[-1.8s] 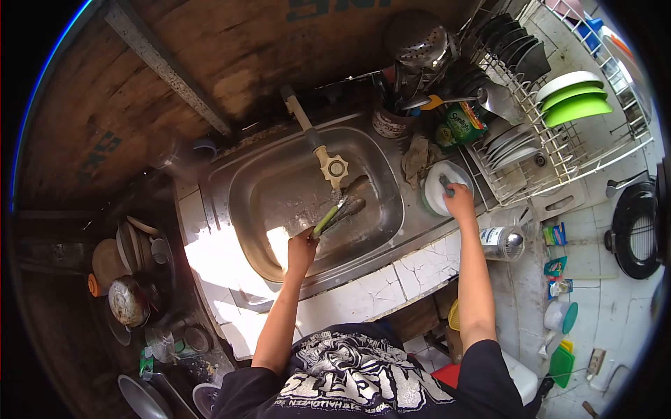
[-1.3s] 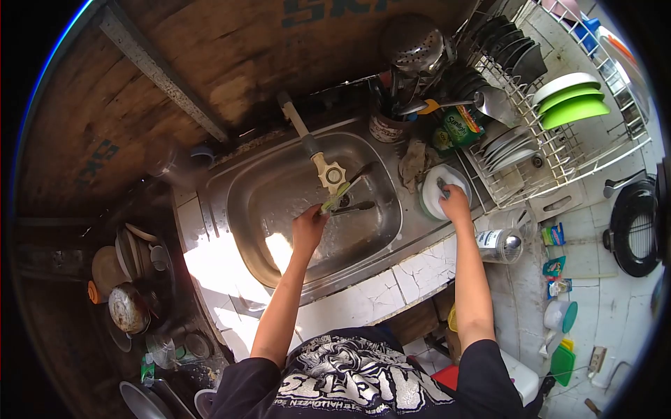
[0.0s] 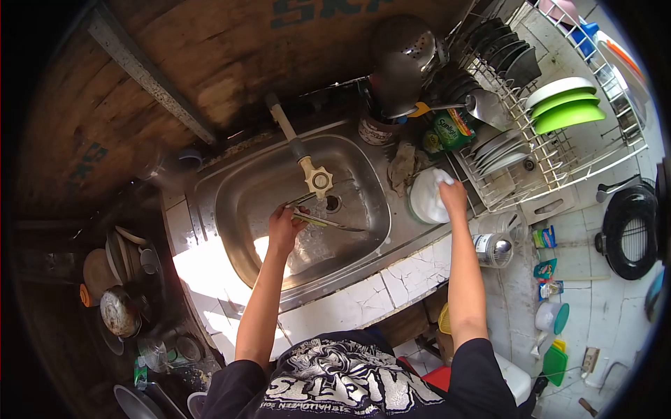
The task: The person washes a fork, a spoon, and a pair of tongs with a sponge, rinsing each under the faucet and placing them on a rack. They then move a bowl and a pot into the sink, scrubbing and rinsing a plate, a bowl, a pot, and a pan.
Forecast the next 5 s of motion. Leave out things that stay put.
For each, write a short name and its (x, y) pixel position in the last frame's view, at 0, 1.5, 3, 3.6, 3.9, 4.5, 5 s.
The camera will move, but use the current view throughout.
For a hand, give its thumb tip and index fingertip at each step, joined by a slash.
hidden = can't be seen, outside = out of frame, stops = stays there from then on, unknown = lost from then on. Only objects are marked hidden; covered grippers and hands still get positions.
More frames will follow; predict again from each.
metal tongs with green handles: (315, 213) (259, 252) (242, 251) (232, 275) (233, 278) (234, 280) (242, 279)
yellow and green sponge: (442, 180) (454, 180) (311, 241) (271, 260) (271, 261) (263, 276) (240, 287)
left hand: (291, 209)/(297, 204) (248, 272)/(246, 263) (239, 285)/(234, 283) (218, 301)/(213, 304) (224, 307)/(217, 307) (221, 309)/(214, 311) (227, 306)/(220, 310)
right hand: (441, 181)/(444, 179) (454, 173)/(448, 182) (305, 245)/(312, 228) (271, 263)/(274, 255) (270, 267)/(275, 261) (270, 281)/(270, 276) (245, 300)/(230, 282)

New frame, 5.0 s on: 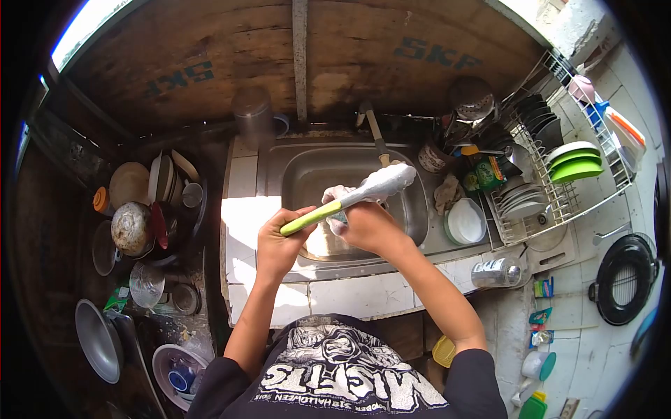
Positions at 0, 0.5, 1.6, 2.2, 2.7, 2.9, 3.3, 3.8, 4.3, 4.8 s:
metal tongs with green handles: (344, 202) (349, 201) (335, 185) (320, 190) (333, 202) (338, 197) (343, 198) (346, 194) (352, 193) (354, 197)
yellow and green sponge: (338, 209) (334, 223) (368, 191) (370, 180) (360, 187) (331, 214) (349, 192) (357, 176) (346, 192) (346, 207)
left hand: (314, 224)/(306, 226) (318, 224)/(310, 226) (313, 220)/(307, 218) (298, 228)/(289, 222) (310, 223)/(319, 222) (307, 221)/(320, 227) (316, 219)/(331, 231) (321, 219)/(337, 233) (326, 220)/(341, 233) (326, 214)/(343, 227)
right hand: (337, 221)/(328, 204) (333, 232)/(329, 217) (361, 196)/(358, 186) (368, 187)/(365, 173) (354, 192)/(355, 178) (323, 227)/(320, 215) (341, 201)/(339, 190) (353, 180)/(351, 178) (336, 194)/(336, 187) (349, 217)/(333, 194)

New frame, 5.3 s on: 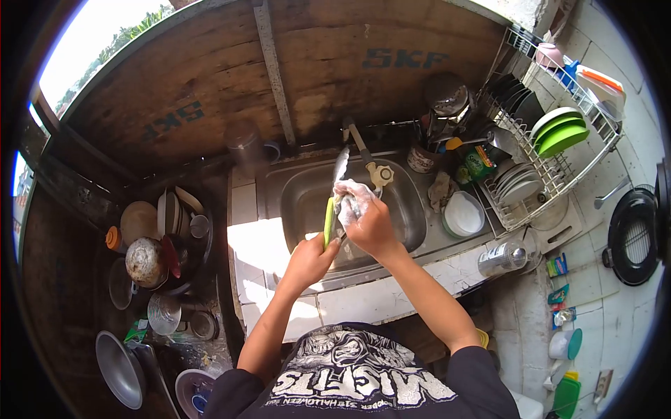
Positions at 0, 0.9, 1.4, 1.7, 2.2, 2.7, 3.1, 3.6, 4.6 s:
metal tongs with green handles: (334, 202) (337, 238) (334, 220) (321, 218) (320, 240) (327, 231) (307, 224) (290, 217) (336, 229)
yellow and green sponge: (350, 203) (338, 217) (314, 220) (299, 226) (313, 224) (342, 208) (341, 197) (354, 178) (344, 204)
left hand: (336, 242)/(329, 246) (334, 256)/(322, 260) (325, 250)/(317, 250) (311, 246)/(300, 245) (326, 249)/(313, 249) (318, 243)/(300, 237) (281, 236)/(265, 232) (247, 217)/(254, 226) (300, 243)/(310, 248)
right hand: (349, 207)/(342, 186) (335, 218)/(326, 197) (316, 222)/(309, 198) (300, 227)/(293, 208) (317, 228)/(308, 218) (342, 208)/(334, 200) (345, 209)/(340, 191) (357, 181)/(355, 167) (342, 212)/(335, 194)

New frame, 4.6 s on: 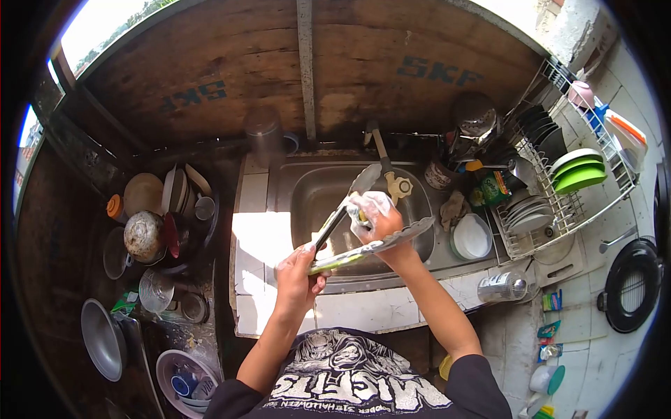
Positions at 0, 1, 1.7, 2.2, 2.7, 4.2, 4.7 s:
metal tongs with green handles: (350, 238) (354, 239) (356, 240) (355, 241) (330, 245) (407, 212) (384, 217)
yellow and green sponge: (363, 214) (360, 223) (367, 210) (369, 210) (468, 221) (473, 232) (473, 232)
left hand: (312, 247)/(321, 253) (314, 250)/(327, 256) (315, 252)/(329, 260) (313, 255)/(326, 263) (316, 245)/(313, 246) (398, 211)/(400, 204) (370, 218)/(371, 209)
right hand: (359, 221)/(355, 202) (355, 230)/(357, 212) (372, 219)/(363, 211) (374, 217)/(363, 207) (467, 216)/(475, 215) (406, 213)/(405, 207) (388, 214)/(389, 215)

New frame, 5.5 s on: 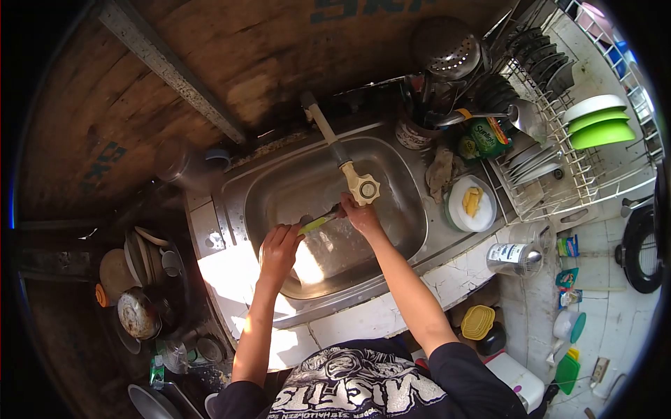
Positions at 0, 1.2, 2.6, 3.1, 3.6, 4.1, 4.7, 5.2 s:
metal tongs with green handles: (326, 218) (361, 210) (354, 234) (351, 248) (365, 231) (371, 223) (355, 227) (333, 221)
left hand: (302, 237)/(299, 226) (338, 228)/(336, 219) (325, 230)/(331, 236) (320, 254)/(324, 260) (336, 232)/(340, 239) (340, 226)/(346, 229) (319, 236)/(326, 233) (297, 232)/(306, 231)
right hand: (342, 200)/(342, 199) (372, 225)/(371, 207) (399, 230)/(390, 228) (389, 236)/(384, 238) (404, 229)/(399, 234) (411, 220)/(404, 223) (393, 215)/(387, 214) (370, 206)/(366, 204)

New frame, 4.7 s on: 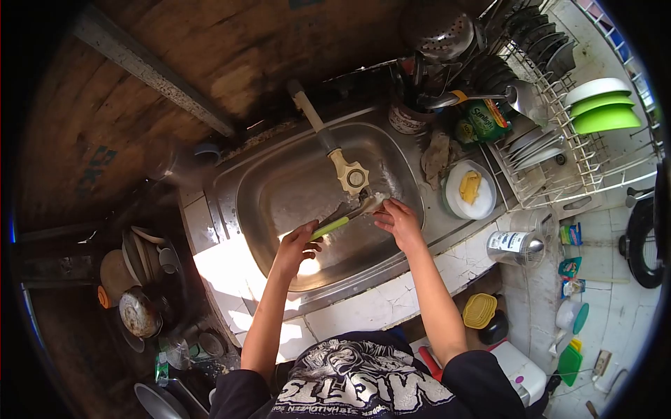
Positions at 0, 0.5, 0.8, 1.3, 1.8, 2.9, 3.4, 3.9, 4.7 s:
metal tongs with green handles: (347, 217) (324, 211) (355, 200) (376, 184) (345, 217) (344, 201) (352, 194) (354, 187) (349, 188)
left hand: (310, 228)/(318, 224) (288, 224)/(298, 222) (314, 216)/(326, 213) (339, 197)/(351, 196) (334, 229)/(324, 214) (337, 234)/(322, 216) (347, 226)/(332, 209) (350, 219)/(334, 203) (345, 223)/(330, 208)
right hand: (386, 203)/(381, 202) (362, 194)/(358, 192) (393, 182)/(388, 179) (413, 164)/(408, 164) (402, 187)/(396, 190) (368, 193)/(365, 194) (377, 187)/(375, 188) (372, 189)/(368, 189) (366, 192)/(363, 192)

